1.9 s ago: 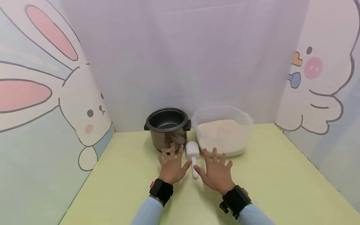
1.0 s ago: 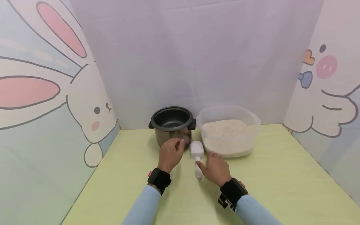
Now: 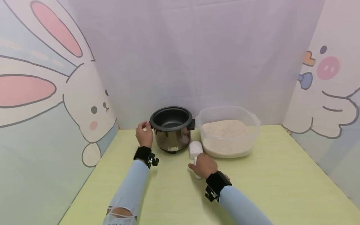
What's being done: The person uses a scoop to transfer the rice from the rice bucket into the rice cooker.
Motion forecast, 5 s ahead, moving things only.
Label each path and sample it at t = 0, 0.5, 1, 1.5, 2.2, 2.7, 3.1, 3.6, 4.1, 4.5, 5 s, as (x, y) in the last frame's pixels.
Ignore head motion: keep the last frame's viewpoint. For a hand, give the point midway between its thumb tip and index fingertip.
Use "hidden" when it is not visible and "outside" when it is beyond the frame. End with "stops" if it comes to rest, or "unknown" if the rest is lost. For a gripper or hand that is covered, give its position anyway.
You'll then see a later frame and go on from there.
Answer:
white plastic rice scoop: (196, 153) (196, 153) (196, 152) (197, 153) (195, 154) (193, 145) (202, 124) (222, 115) (231, 117) (233, 121) (225, 125)
right hand: (196, 166) (196, 167) (199, 168) (204, 162) (202, 164) (203, 157) (211, 139) (229, 127) (233, 129) (234, 130) (232, 135)

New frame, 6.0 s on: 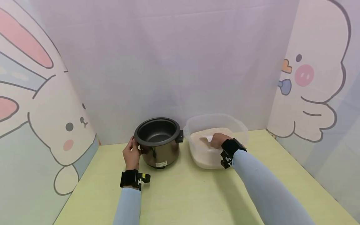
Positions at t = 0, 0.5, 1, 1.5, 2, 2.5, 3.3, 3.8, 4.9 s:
white plastic rice scoop: (208, 139) (204, 141) (203, 141) (202, 139) (202, 133) (209, 123) (184, 112) (177, 113) (175, 116)
right hand: (216, 144) (211, 145) (207, 145) (207, 142) (210, 136) (215, 127) (193, 119) (186, 120) (181, 125)

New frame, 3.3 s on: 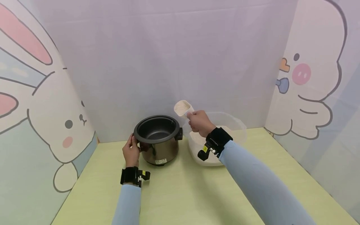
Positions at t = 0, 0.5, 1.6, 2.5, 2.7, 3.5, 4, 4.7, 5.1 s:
white plastic rice scoop: (184, 109) (177, 110) (174, 113) (173, 113) (173, 113) (171, 115) (169, 118) (174, 114) (200, 110)
right hand: (193, 116) (185, 117) (181, 123) (179, 123) (178, 123) (179, 126) (179, 126) (183, 122) (207, 120)

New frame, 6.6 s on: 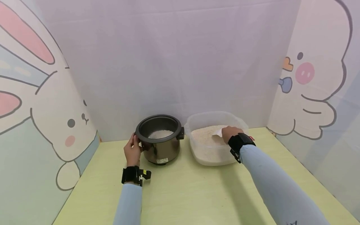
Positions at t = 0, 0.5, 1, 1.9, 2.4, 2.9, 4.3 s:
white plastic rice scoop: (219, 133) (217, 137) (214, 138) (204, 139) (201, 138) (202, 138) (206, 124)
right hand: (230, 139) (225, 141) (221, 142) (211, 142) (211, 142) (209, 142) (215, 126)

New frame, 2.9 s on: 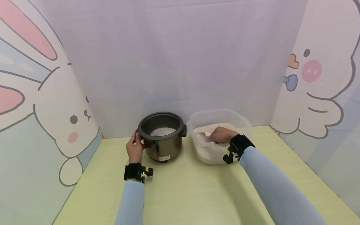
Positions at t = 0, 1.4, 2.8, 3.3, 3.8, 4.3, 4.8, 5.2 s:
white plastic rice scoop: (204, 136) (209, 122) (184, 104) (183, 105) (181, 107) (180, 108) (180, 110) (176, 111)
right hand: (212, 140) (218, 124) (191, 111) (190, 113) (188, 115) (186, 117) (185, 120) (182, 121)

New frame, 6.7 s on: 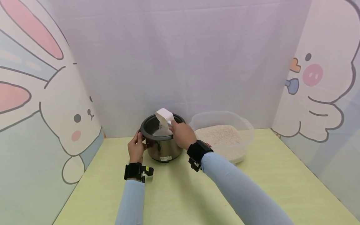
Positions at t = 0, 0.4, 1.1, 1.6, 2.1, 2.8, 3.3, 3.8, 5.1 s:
white plastic rice scoop: (165, 117) (163, 120) (177, 113) (208, 114) (215, 126) (213, 133) (211, 136) (208, 138) (204, 135)
right hand: (173, 126) (172, 128) (184, 123) (212, 123) (219, 133) (222, 141) (219, 140) (216, 140) (213, 136)

